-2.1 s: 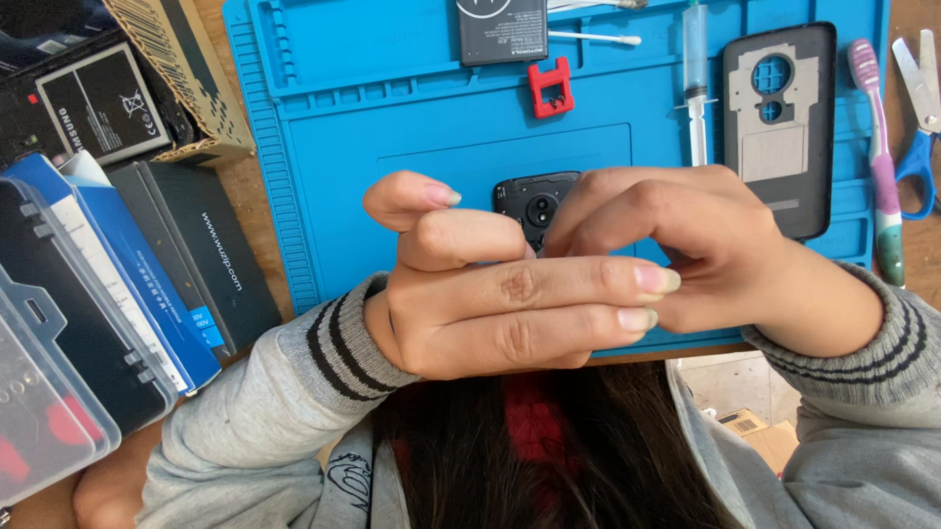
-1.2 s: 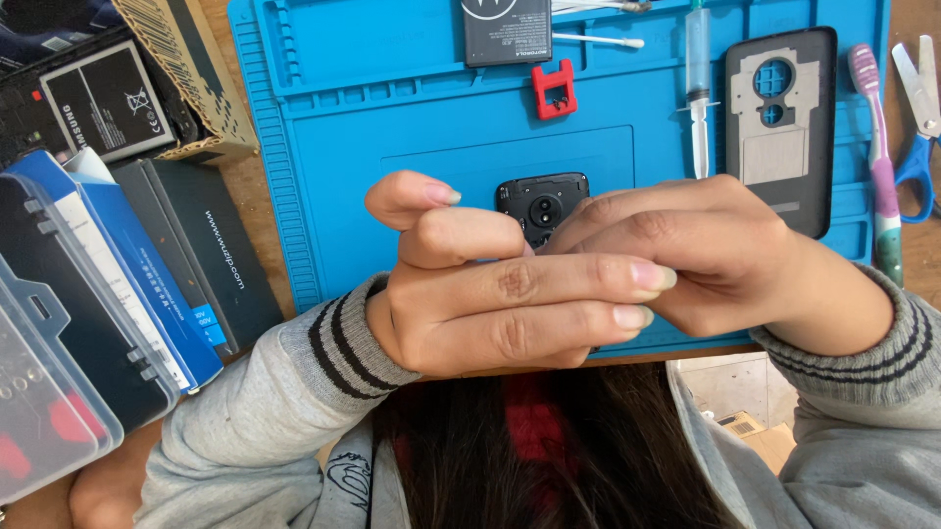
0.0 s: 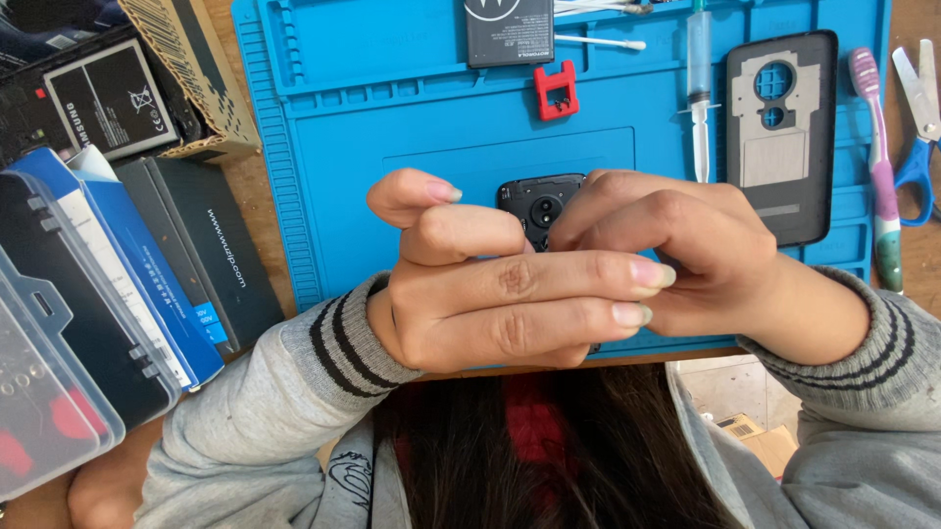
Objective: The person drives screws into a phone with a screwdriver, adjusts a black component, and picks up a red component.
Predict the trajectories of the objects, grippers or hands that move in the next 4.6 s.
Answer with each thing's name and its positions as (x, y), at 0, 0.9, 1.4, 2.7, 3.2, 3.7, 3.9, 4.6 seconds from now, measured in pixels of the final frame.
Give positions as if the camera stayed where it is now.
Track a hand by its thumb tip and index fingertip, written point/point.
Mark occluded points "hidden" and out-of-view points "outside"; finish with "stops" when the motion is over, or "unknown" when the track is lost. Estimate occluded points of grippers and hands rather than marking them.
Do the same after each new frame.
black Motorola phone: (541, 235) (541, 235) (541, 235) (541, 235) (541, 235) (552, 257) (550, 255) (544, 219)
red and black screwdriver: hidden hidden hidden hidden hidden (674, 58) (629, 69) (657, 52)
left hand: (578, 311)/(627, 297) (577, 322)/(624, 294) (577, 326)/(629, 304) (581, 317)/(634, 302) (574, 300)/(627, 293) (642, 366)/(615, 362) (623, 351)/(604, 352) (607, 297)/(579, 315)
right hand: (589, 307)/(603, 269) (586, 275)/(585, 274) (599, 306)/(584, 280) (574, 300)/(592, 259) (569, 294)/(599, 254) (681, 96)/(670, 31) (628, 89)/outside (618, 78)/(653, 18)

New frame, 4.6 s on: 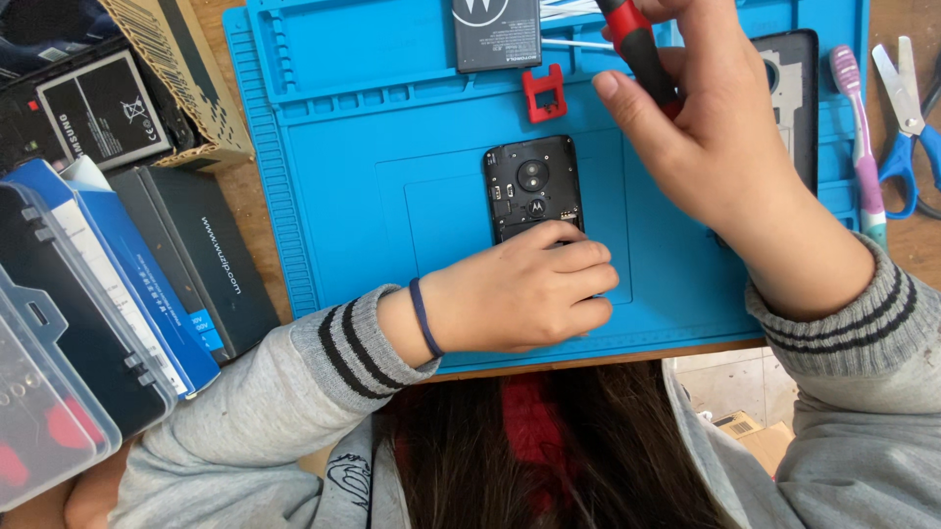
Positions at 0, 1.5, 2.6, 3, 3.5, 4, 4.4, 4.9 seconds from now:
black Motorola phone: (537, 217) (537, 222) (544, 231) (543, 229) (548, 232) (498, 197) (491, 201) (491, 202)
red and black screwdriver: (641, 51) (601, 72) (612, 67) (625, 69) (633, 60) (645, 48) (643, 53) (645, 44)
red magnetizer block: (544, 94) (540, 102) (550, 84) (551, 81) (554, 73) (562, 63) stops
left hand: (600, 292)/(573, 312) (600, 295)/(581, 311) (548, 340)/(503, 210) (549, 339)/(504, 224) (553, 345)/(517, 228) (530, 246)/(489, 187) (483, 322)/(439, 214) (436, 288)/(425, 232)
right hand: (605, 77)/(636, 18) (552, 139)/(575, 3) (565, 118)/outside (565, 112)/outside (561, 103)/outside (564, 97)/(629, 16) (565, 96)/(624, 10) (569, 93)/outside

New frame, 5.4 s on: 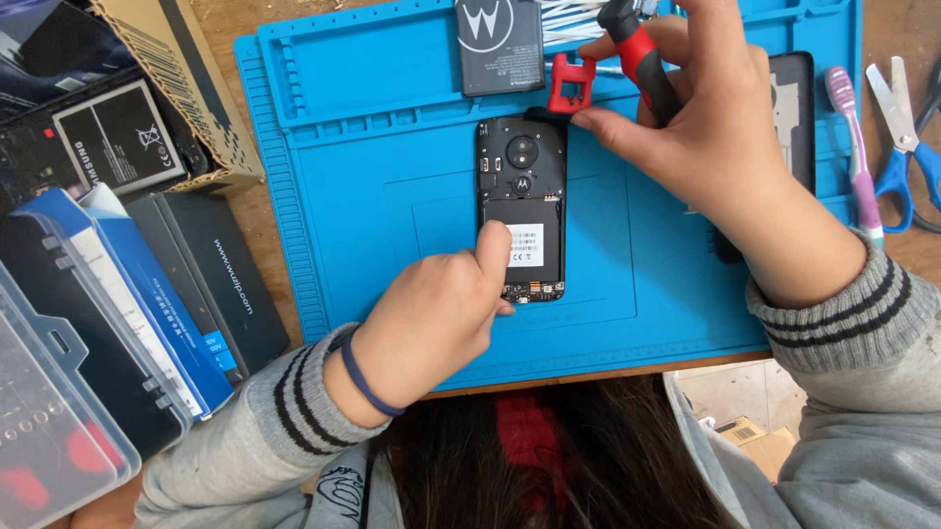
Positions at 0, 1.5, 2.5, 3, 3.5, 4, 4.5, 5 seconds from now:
red and black screwdriver: (645, 69) (667, 64) (608, 295) (606, 272) (622, 333) (598, 290) stops
red magnetizer block: (570, 84) (611, 103) stops
small black plastic phone cover piece: (553, 116) (528, 192) (532, 273) (541, 226) (554, 281) (541, 282) stops
left hand: (502, 298)/(494, 265) (517, 192)/(487, 192) (510, 255)/(550, 237) (531, 238)/(515, 226) (528, 304)/(511, 276) (522, 286)/(516, 286) (530, 310)/(538, 266) (519, 295)/(528, 277)
right hand: (577, 109)/(638, 2) (633, 132)/outside (564, 268)/(547, 251) (559, 267)/(556, 215) (620, 295)/(585, 289) (579, 299)/(566, 280) (582, 296)/(565, 279) (592, 292)/(574, 281)

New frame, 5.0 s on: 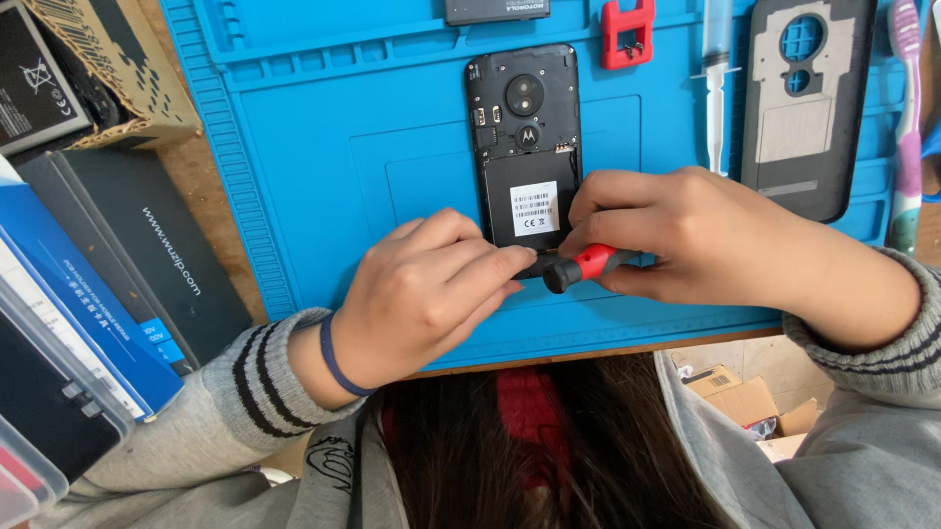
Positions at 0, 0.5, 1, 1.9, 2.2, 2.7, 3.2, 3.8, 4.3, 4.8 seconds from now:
red and black screwdriver: (600, 260) (609, 274) (617, 317) (610, 330) (609, 303) (732, 46) (705, 31) (656, 225) (791, 271) (634, 262)
red magnetizer block: (628, 34) (628, 34) (628, 34) (628, 34) (628, 34) (628, 34) (633, 39) (549, 194) (537, 205) (542, 212)
left hand: (514, 273)/(524, 253) (515, 259)/(505, 271) (525, 287)/(520, 275) (523, 272)/(499, 316) (512, 253)/(501, 290) (583, 361)/(563, 275) (579, 308)/(558, 262) (559, 242)/(528, 155) (548, 239)/(524, 187) (556, 255)/(536, 195)
right hand: (596, 267)/(576, 255) (589, 276)/(582, 260) (621, 308)/(570, 253) (666, 285)/(575, 253) (614, 302)/(577, 237) (678, 95)/outside (653, 70)/outside (577, 222)/(653, 24) (653, 283)/(655, 268) (610, 252)/(575, 175)

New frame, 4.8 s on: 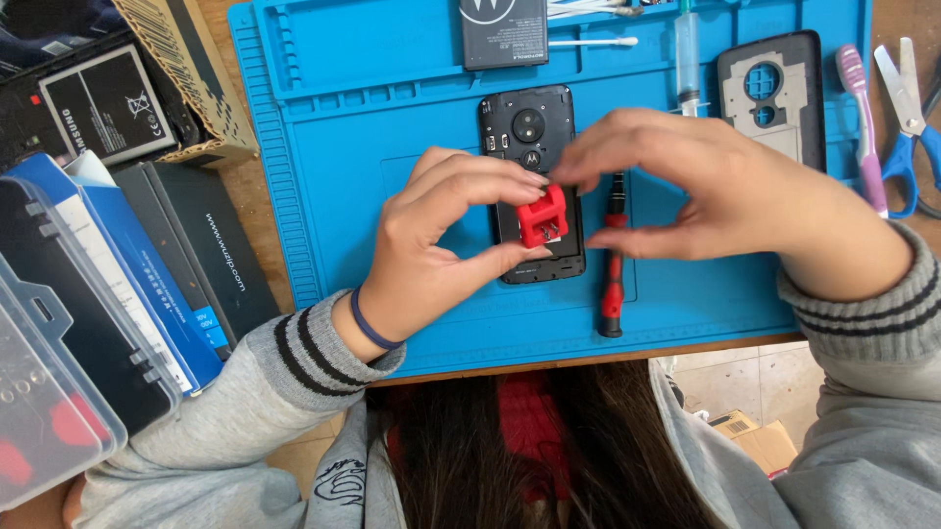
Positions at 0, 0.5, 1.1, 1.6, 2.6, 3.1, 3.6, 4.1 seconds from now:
red magnetizer block: (541, 216) (551, 221) (558, 225) stops
left hand: (553, 251)/(534, 197) (553, 252)/(535, 180) (531, 263)/(539, 273) (534, 269)/(536, 274) (527, 264)/(531, 274) (535, 258)/(536, 262) (539, 260)/(544, 264) (529, 261)/(538, 261)
right hand: (600, 250)/(567, 182) (561, 241)/(573, 197) (569, 262)/(577, 193) (573, 265)/(582, 197) (566, 265)/(571, 201) stops

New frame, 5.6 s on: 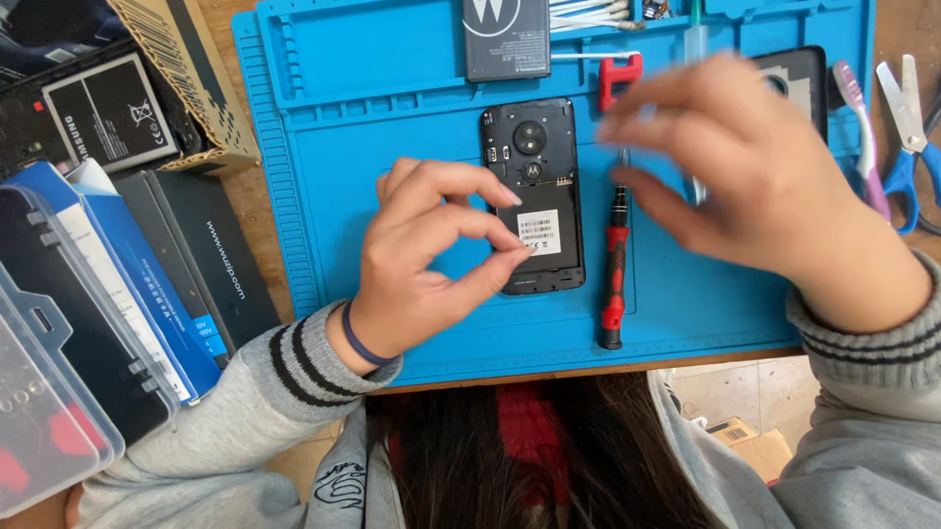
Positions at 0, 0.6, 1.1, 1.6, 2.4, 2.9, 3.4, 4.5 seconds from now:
red and black screwdriver: (616, 253) (617, 232) (735, 229) (713, 251) (702, 251) (689, 280) (710, 276) (716, 190)
tiny screw: hidden hidden hidden (487, 221) (487, 219) (484, 212) (500, 209) (535, 249)
left hand: (525, 240)/(508, 252) (487, 209)/(476, 205) (483, 210)/(473, 207) (487, 220)/(473, 216) (487, 219)/(473, 216) (487, 217)/(470, 213) (490, 215)/(470, 198) (540, 246)/(525, 230)
right hand: (619, 163)/(606, 130) (620, 283)/(622, 293) (775, 258)/(801, 209) (734, 287)/(752, 234) (721, 288)/(735, 237) (666, 312)/(728, 275) (686, 306)/(758, 267) (754, 181)/(761, 149)

